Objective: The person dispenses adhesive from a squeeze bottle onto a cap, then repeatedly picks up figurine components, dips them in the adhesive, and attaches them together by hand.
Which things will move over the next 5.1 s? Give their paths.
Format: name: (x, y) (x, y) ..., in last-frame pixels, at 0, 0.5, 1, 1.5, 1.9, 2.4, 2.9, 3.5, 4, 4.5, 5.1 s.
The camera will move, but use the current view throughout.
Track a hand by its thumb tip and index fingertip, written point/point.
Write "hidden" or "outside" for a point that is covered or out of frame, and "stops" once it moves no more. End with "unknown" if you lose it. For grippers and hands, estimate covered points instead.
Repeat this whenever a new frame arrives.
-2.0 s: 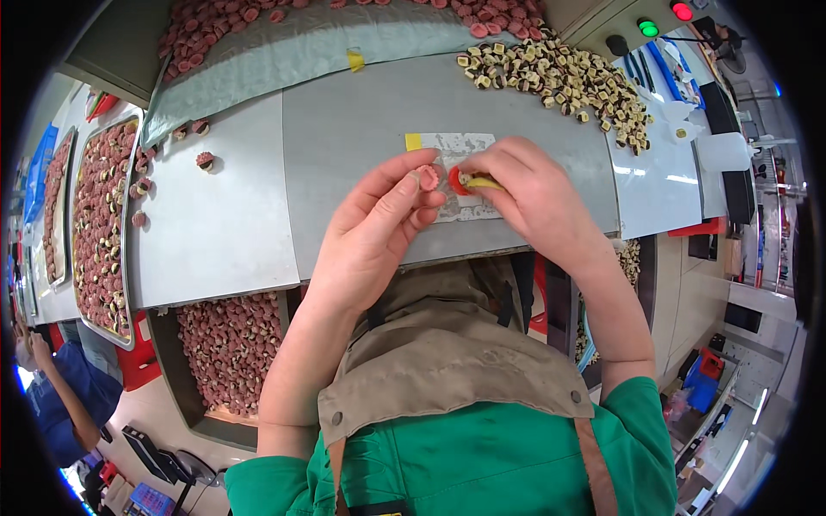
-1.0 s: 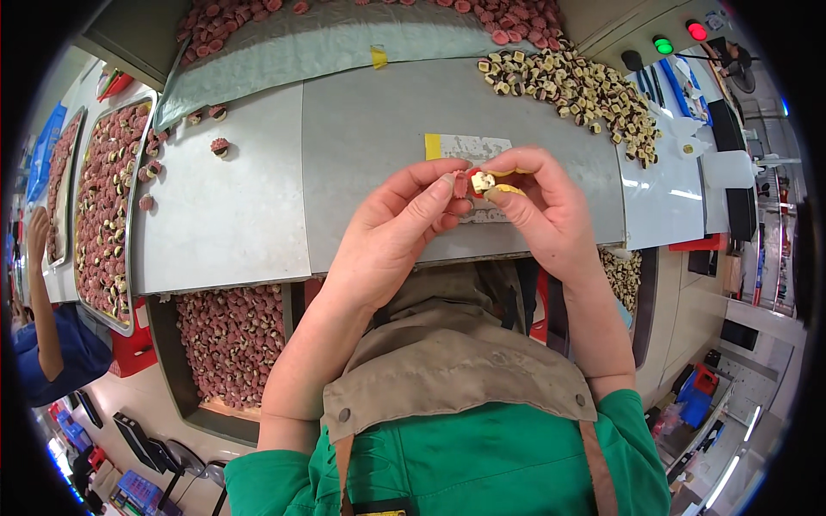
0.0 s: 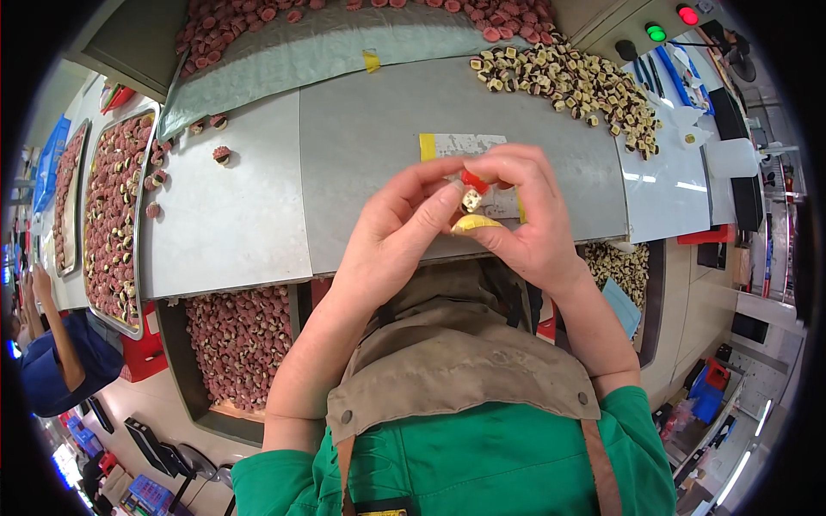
pink figurine cap: (465, 190) (475, 201) (338, 144) hidden hidden hidden hidden hidden hidden hidden hidden
cream and brown figurine head: (472, 200) (475, 208) (340, 150) hidden hidden hidden hidden hidden hidden hidden hidden
pink figurine cap: hidden hidden hidden hidden hidden (407, 133) (442, 179) (428, 179) (427, 177) (448, 183) (458, 177)
cream and brown figurine head: hidden hidden hidden hidden (556, 161) (566, 162) (556, 166) (474, 183) (463, 179) stops
left hand: (451, 188)/(459, 161) (481, 221)/(449, 158) (336, 157)/(330, 120) (403, 10)/outside (403, 11)/(394, 2) (414, 133)/(418, 117) (417, 170)/(442, 152) (410, 181)/(426, 156) (409, 180)/(426, 156) (428, 178)/(450, 165) (445, 178)/(455, 163)
right hand: (463, 219)/(473, 178) (458, 214)/(469, 192) (521, 158)/(522, 123) (527, 116)/(527, 96) (559, 173)/(556, 148) (569, 181)/(572, 154) (562, 174)/(563, 155) (493, 190)/(484, 171) (479, 187)/(468, 171) (474, 191)/(468, 166) (466, 201)/(472, 173)

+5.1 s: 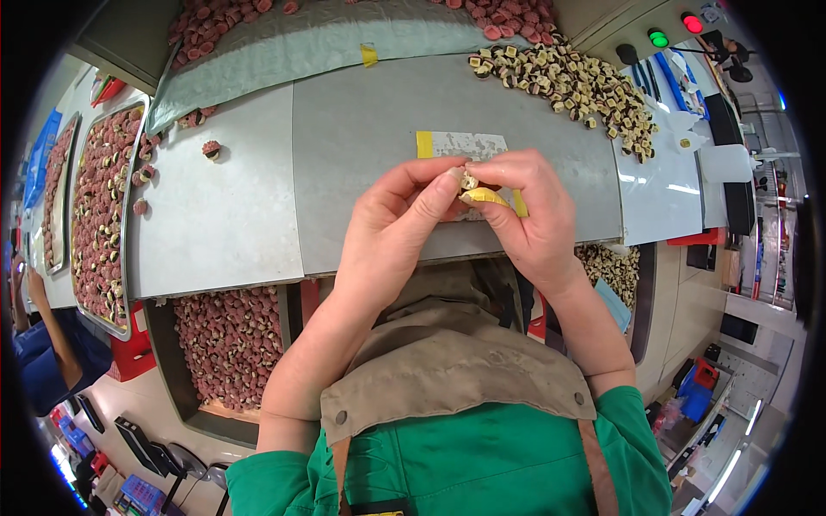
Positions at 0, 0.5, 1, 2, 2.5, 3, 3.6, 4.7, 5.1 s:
pink figurine cap: (461, 177) (458, 174) (489, 204) (489, 197) hidden hidden hidden hidden hidden
cream and brown figurine head: (469, 182) (464, 180) (491, 214) (486, 202) hidden hidden hidden hidden hidden
pink figurine cap: hidden hidden hidden hidden hidden hidden (428, 153) (430, 174) (433, 177)
cream and brown figurine head: hidden hidden hidden hidden hidden (554, 154) (542, 158) (469, 177) (474, 172)
left hand: (447, 178)/(457, 162) (441, 174)/(457, 162) (478, 204)/(450, 148) (492, 214)/(454, 136) (306, 52)/(298, 13) outside (410, 146)/(428, 124) (406, 175)/(422, 151) (408, 177)/(427, 153)
right hand: (468, 202)/(475, 172) (468, 196)/(472, 166) (468, 237)/(471, 190) (468, 209)/(482, 184) (578, 109)/(581, 92) (560, 175)/(561, 148) (551, 167)/(551, 142) (482, 186)/(473, 168) (483, 187)/(477, 167)

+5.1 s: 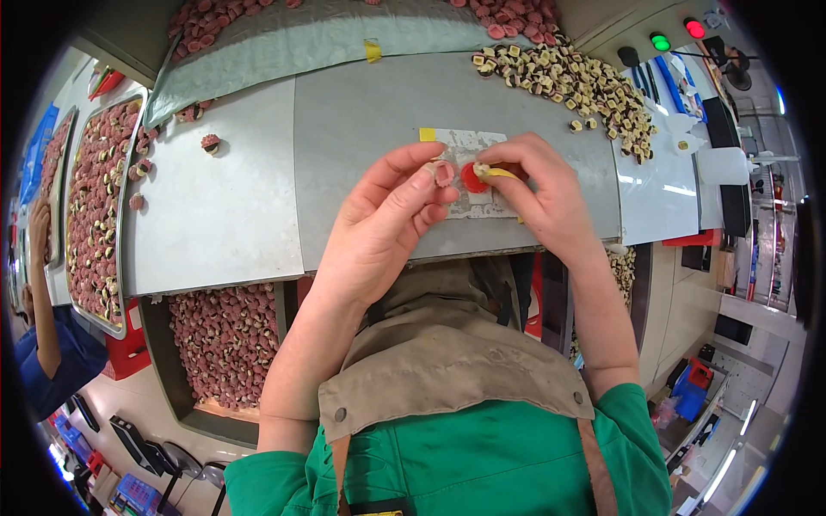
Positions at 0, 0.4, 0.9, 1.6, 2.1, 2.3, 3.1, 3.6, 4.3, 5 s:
pink figurine cap: (443, 173) (459, 178) (471, 177) (490, 198) hidden hidden hidden hidden hidden hidden
cream and brown figurine head: (481, 169) (476, 176) (481, 181) (490, 204) hidden hidden hidden hidden hidden hidden
pink figurine cap: hidden hidden hidden hidden hidden hidden (355, 90) (421, 157) (419, 171) (431, 173)
cream and brown figurine head: hidden hidden hidden hidden (595, 112) (594, 127) (564, 154) (488, 177) (483, 176) (477, 175)
left hand: (419, 171)/(437, 149) (439, 179)/(453, 159) (460, 191)/(458, 152) (494, 211)/(465, 140) (275, 92)/(282, 62) (339, 25)/outside (363, 74)/(373, 73) (418, 162)/(430, 139) (409, 170)/(422, 146) (413, 173)/(435, 151)
right hand: (490, 185)/(485, 164) (490, 185)/(482, 160) (479, 197)/(486, 162) (468, 209)/(483, 186) (589, 130)/(596, 105) (594, 138)/(597, 119) (572, 168)/(569, 145) (506, 188)/(499, 166) unknown

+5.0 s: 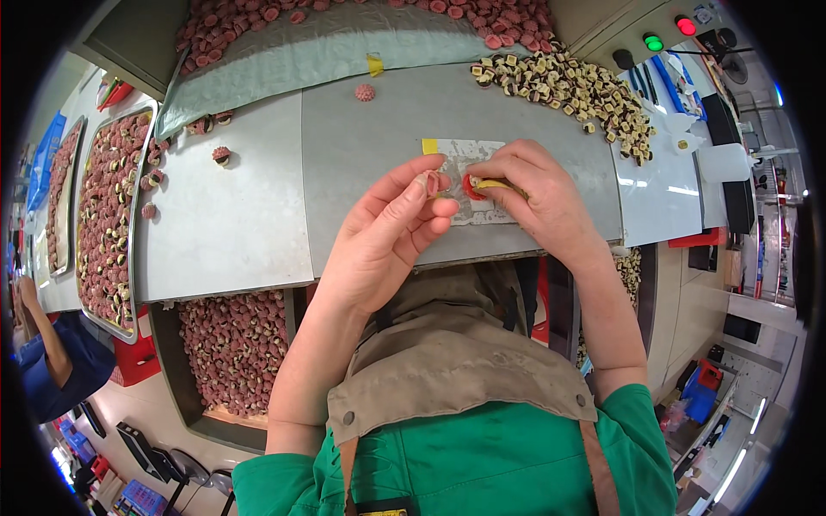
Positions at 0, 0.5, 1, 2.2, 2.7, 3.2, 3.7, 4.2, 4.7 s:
pink figurine cap: (431, 183) (442, 186) (452, 185) hidden (204, 148) stops
pink figurine cap: (365, 92) (365, 92) (365, 92) (365, 92) (381, 107) (442, 180) (436, 180) (440, 181) (446, 186)
cream and brown figurine head: hidden hidden hidden hidden (538, 118) (549, 146) (515, 170) (476, 189) (480, 181)
left hand: (413, 184)/(434, 162) (420, 183)/(442, 163) (442, 195)/(446, 167) (322, 156)/(322, 123) (397, 114)/(400, 90) (431, 174)/(446, 156) (412, 181)/(432, 158) (416, 181)/(434, 161) (420, 184)/(441, 168)
right hand: (492, 191)/(479, 173) (479, 192)/(469, 167) (466, 203)/(465, 175) (543, 151)/(544, 125) (539, 130)/(541, 117) (559, 157)/(557, 138) (528, 180)/(520, 160) (492, 195)/(476, 177) (492, 196)/(478, 177)

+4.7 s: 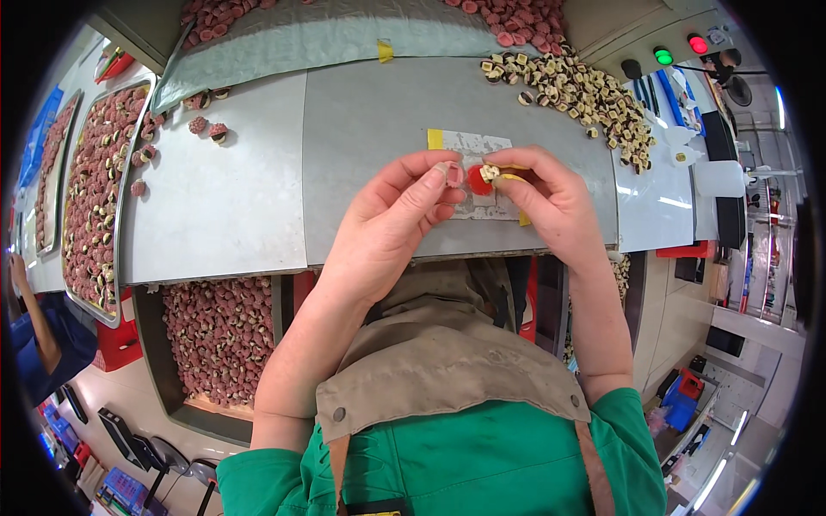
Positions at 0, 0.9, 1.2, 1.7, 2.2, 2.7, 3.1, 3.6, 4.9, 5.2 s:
pink figurine cap: (453, 175) (448, 173) (455, 176) (458, 177) (458, 175) (474, 197) (473, 199) hidden (207, 104) (207, 104)
cream and brown figurine head: (489, 172) (477, 180) (489, 174) (475, 175) (470, 178) (484, 201) (482, 201) hidden hidden hidden
pink figurine cap: hidden hidden hidden hidden hidden hidden hidden hidden (440, 143) (458, 167)
cream and brown figurine head: hidden hidden hidden hidden hidden hidden hidden hidden (538, 155) (491, 170)
left hand: (431, 169)/(452, 155) (427, 170)/(448, 151) (433, 167)/(453, 153) (442, 168)/(463, 157) (454, 183)/(455, 151) (488, 211)/(450, 138) (491, 209)/(463, 140) (282, 82)/(275, 35) (438, 140)/(441, 119) (459, 174)/(454, 148)
right hand: (500, 188)/(487, 168) (499, 184)/(486, 165) (506, 188)/(493, 169) (489, 191)/(483, 162) (475, 197)/(479, 167) (474, 208)/(485, 181) (474, 204)/(487, 184) (541, 100)/(541, 77) (551, 166)/(549, 148) (503, 181)/(499, 162)

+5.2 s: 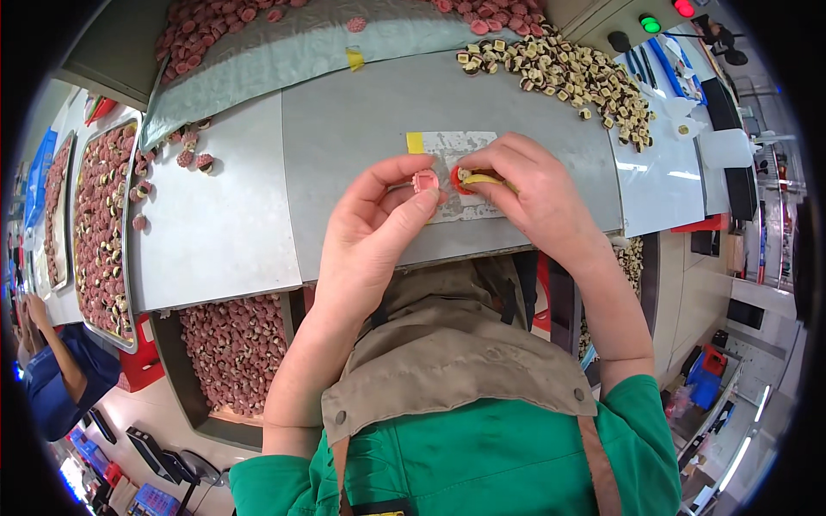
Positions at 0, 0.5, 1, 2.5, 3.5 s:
pink figurine cap: (425, 182) (403, 179) (402, 183) (413, 185) (421, 187)
cream and brown figurine head: (465, 177) (451, 184) (458, 180) (456, 182) (434, 186)
left hand: (423, 190)/(421, 161) (384, 183)/(399, 156) (374, 183)/(397, 154) (393, 188)/(410, 166) (412, 201)/(421, 172)
right hand: (479, 186)/(472, 167) (468, 190)/(456, 174) (473, 190)/(462, 171) (475, 192)/(465, 171) (442, 205)/(441, 172)

